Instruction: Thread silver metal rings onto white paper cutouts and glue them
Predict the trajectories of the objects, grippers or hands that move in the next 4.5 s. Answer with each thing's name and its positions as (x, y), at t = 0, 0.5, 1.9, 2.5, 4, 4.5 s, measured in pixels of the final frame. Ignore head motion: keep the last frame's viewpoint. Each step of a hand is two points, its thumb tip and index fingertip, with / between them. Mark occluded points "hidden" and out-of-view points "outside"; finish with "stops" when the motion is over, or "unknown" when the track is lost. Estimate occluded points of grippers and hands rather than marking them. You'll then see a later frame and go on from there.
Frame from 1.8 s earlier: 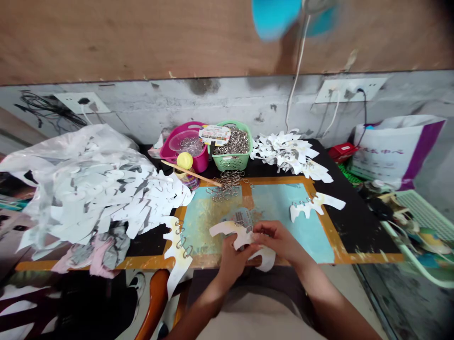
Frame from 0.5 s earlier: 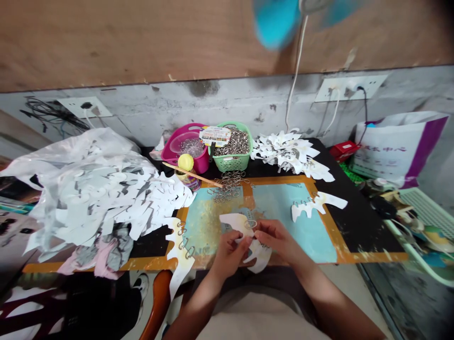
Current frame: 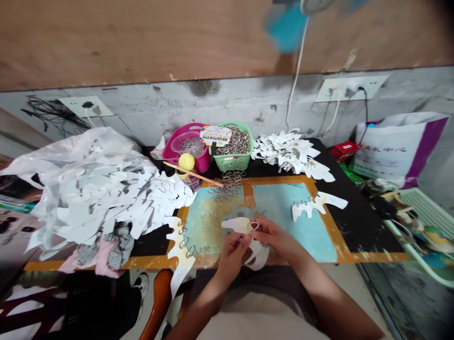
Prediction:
left hand: (249, 236)/(247, 247) (242, 229)/(241, 238) (248, 252)/(245, 229) (230, 246)/(231, 232) (231, 249)/(235, 251) (231, 251)/(237, 249)
right hand: (252, 235)/(247, 230) (251, 234)/(248, 235) (262, 228)/(259, 233) (233, 244)/(231, 245) (240, 249)/(236, 252) (246, 254)/(233, 246)

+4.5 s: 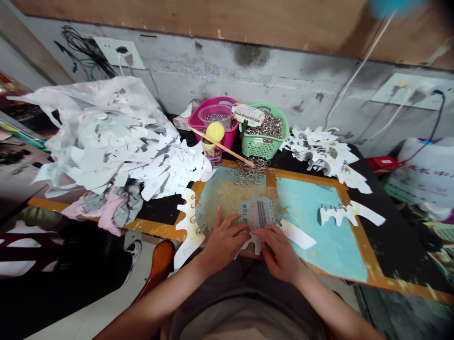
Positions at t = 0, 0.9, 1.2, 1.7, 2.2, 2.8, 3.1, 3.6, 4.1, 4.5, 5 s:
left hand: (247, 238)/(252, 238) (242, 245)/(249, 240) (244, 234)/(254, 229) (241, 245)/(248, 235) (242, 242)/(248, 242) (238, 243)/(243, 240) (238, 242)/(244, 237) (245, 240)/(251, 234) (235, 243)/(246, 242) (244, 241)/(246, 243) (239, 254)/(246, 244)
right hand: (264, 245)/(252, 233) (256, 252)/(245, 243) (255, 252)/(244, 241) (253, 252)/(246, 244) (255, 251)/(247, 242) (257, 252)/(249, 247) (258, 254)/(248, 246) (257, 254)/(249, 247) (258, 251)/(249, 244) (256, 245)/(250, 239) (258, 232)/(253, 228)

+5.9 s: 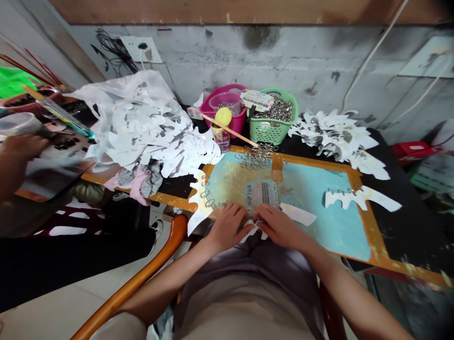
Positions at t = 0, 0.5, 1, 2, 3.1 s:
white notched paper cutout with rings: (275, 215) (265, 251) (269, 242) (266, 230) (264, 227)
left hand: (255, 225)/(248, 223) (264, 236)/(253, 247) (266, 232)/(261, 243) (250, 218)/(259, 224) (273, 236)/(266, 226)
right hand: (259, 223)/(255, 222) (273, 244)/(278, 251) (270, 233)/(268, 246) (267, 221)/(260, 214) (269, 225)/(274, 233)

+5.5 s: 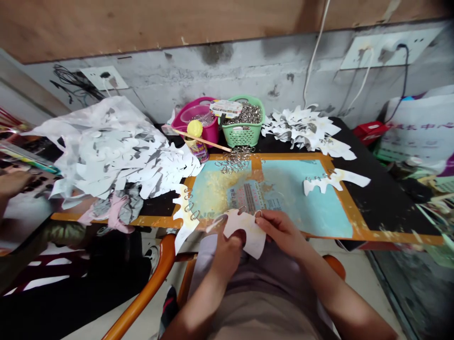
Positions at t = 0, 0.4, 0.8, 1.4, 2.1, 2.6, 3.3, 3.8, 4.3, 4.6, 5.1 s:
white notched paper cutout with rings: (240, 223) (243, 217) (244, 211) (243, 210) (238, 217) (238, 224) (240, 217) (253, 223) (250, 219) stops
right hand: (256, 220)/(258, 232) (261, 219)/(257, 216) (260, 218)/(256, 222) (256, 217)/(257, 216) (253, 219)/(253, 225) (256, 226)/(261, 238) (268, 209)/(257, 221) (263, 220)/(262, 225) (257, 217)/(261, 226) (257, 225)/(264, 231) (259, 221)/(264, 225)

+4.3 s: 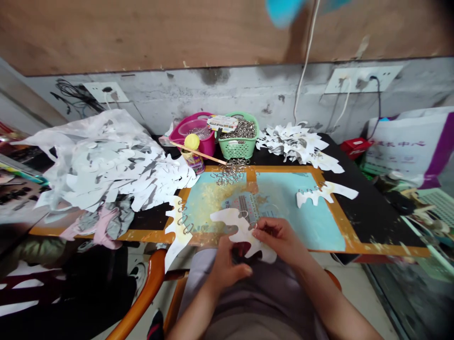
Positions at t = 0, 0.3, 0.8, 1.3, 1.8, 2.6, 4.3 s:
white notched paper cutout with rings: (245, 232) (242, 234) (244, 234) (244, 235) (250, 235) (245, 233) (298, 185)
left hand: (262, 263)/(252, 249) (250, 235)/(247, 238) (250, 235)/(243, 243) (249, 235)/(238, 249) (250, 232)/(245, 247) (232, 228)/(233, 232) unknown
right hand: (253, 231)/(257, 240) (253, 239)/(260, 245) (255, 235)/(260, 239) (263, 230)/(256, 238) (262, 232)/(258, 241) (257, 231)/(252, 217) (306, 199)/(301, 199)

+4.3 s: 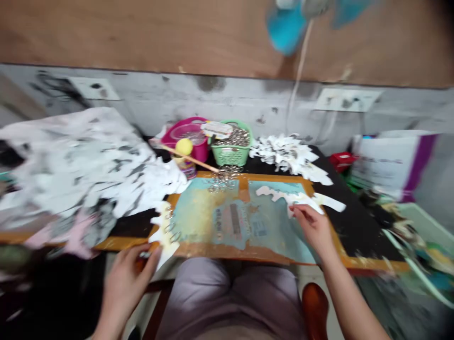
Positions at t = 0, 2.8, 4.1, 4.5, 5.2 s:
white notched paper cutout with rings: (289, 197) (277, 203) stops
white notched paper cutout with rings and yellow glue: hidden (220, 251) (232, 243) stops
right hand: (296, 211)/(291, 211) (246, 242)/(247, 245) (256, 250)/(252, 253) (263, 250)/(254, 247) (260, 256)/(255, 256)

